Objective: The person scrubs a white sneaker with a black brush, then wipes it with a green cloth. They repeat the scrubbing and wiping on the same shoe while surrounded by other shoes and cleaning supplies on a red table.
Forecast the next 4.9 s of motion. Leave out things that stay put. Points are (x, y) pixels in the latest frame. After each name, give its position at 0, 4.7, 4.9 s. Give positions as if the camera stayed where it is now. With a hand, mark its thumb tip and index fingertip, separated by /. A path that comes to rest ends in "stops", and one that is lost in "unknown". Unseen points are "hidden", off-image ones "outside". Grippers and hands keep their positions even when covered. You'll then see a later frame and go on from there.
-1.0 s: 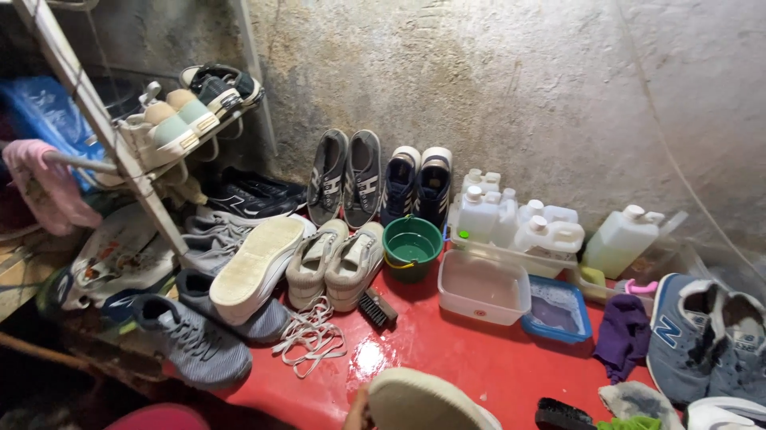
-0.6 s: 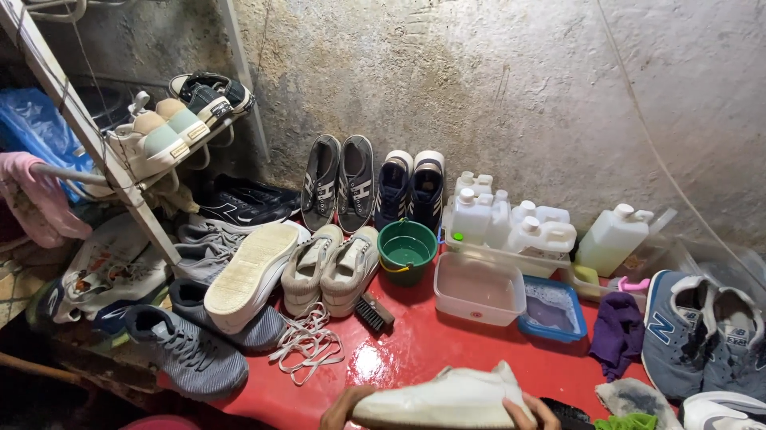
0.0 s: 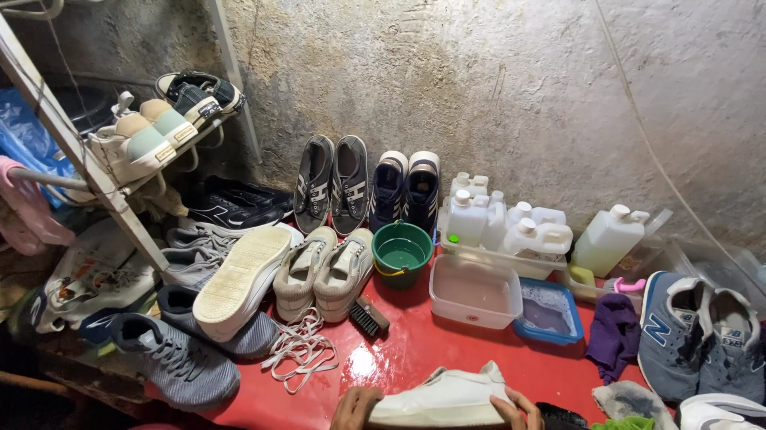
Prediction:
white sneaker: (440, 401) (452, 390) (452, 391)
black scrub brush: (560, 418) (508, 393) (501, 400)
left hand: (392, 410)/(385, 397) (401, 391)/(419, 375) (439, 401)/(416, 376)
right hand: (486, 418)/(489, 398) (488, 406)/(486, 378) (480, 401)/(487, 381)

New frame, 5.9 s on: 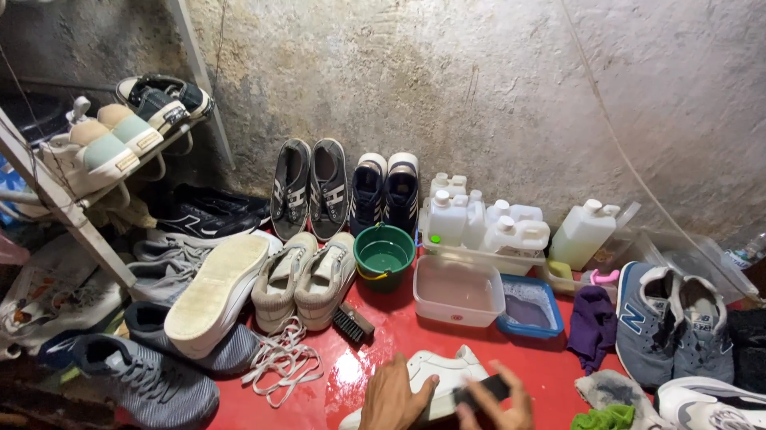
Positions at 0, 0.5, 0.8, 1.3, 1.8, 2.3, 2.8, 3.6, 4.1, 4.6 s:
black scrub brush: (482, 392) (466, 401) (481, 395) (479, 405) (488, 402) (495, 400) (507, 397) (506, 393) (506, 387) (501, 401)
right hand: (461, 403)/(466, 378) (450, 415)/(451, 389) (468, 408)/(468, 386) (458, 417)/(460, 399) (470, 412)/(471, 397) (479, 405)/(480, 392) (492, 402)/(495, 385) (490, 391)/(495, 380) (489, 386)/(489, 376) (484, 406)/(484, 392)

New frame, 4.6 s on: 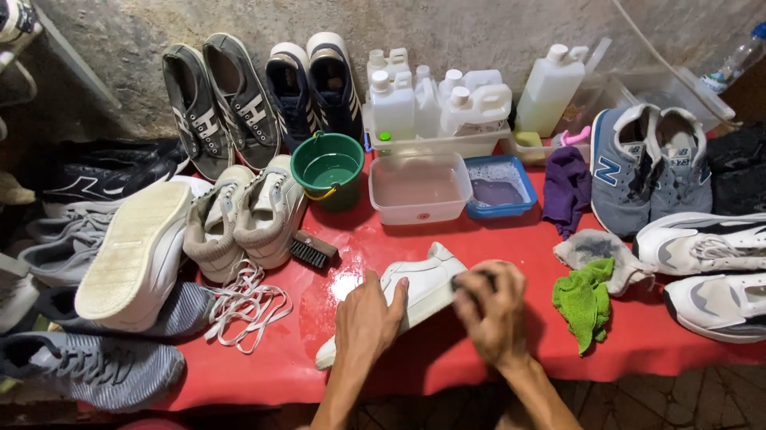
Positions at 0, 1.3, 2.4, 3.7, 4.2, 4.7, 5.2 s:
black scrub brush: (476, 284) (475, 292) (476, 293) (478, 275) (474, 274) (484, 266) (479, 274)
right hand: (458, 294)/(458, 280) (452, 298)/(456, 286) (445, 303)/(447, 293) (440, 290)/(448, 280) (449, 282)/(456, 270) (471, 261)/(471, 265) (452, 276)/(460, 266)

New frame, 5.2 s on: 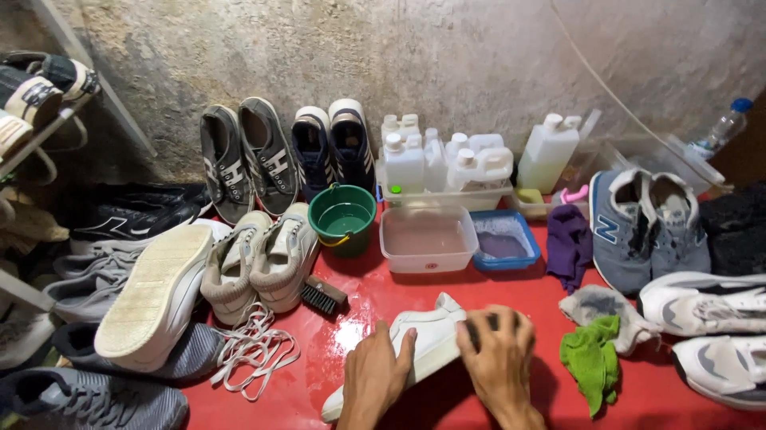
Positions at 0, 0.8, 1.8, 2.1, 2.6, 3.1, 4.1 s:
black scrub brush: (486, 327) (483, 332) (483, 331) (483, 332) (483, 327) (488, 331) (477, 350)
right hand: (459, 329)/(467, 319) (453, 335)/(461, 325) (451, 332)/(460, 324) (452, 333)/(459, 326) (451, 331)/(462, 320) (462, 332)/(468, 323) (452, 364)/(459, 348)

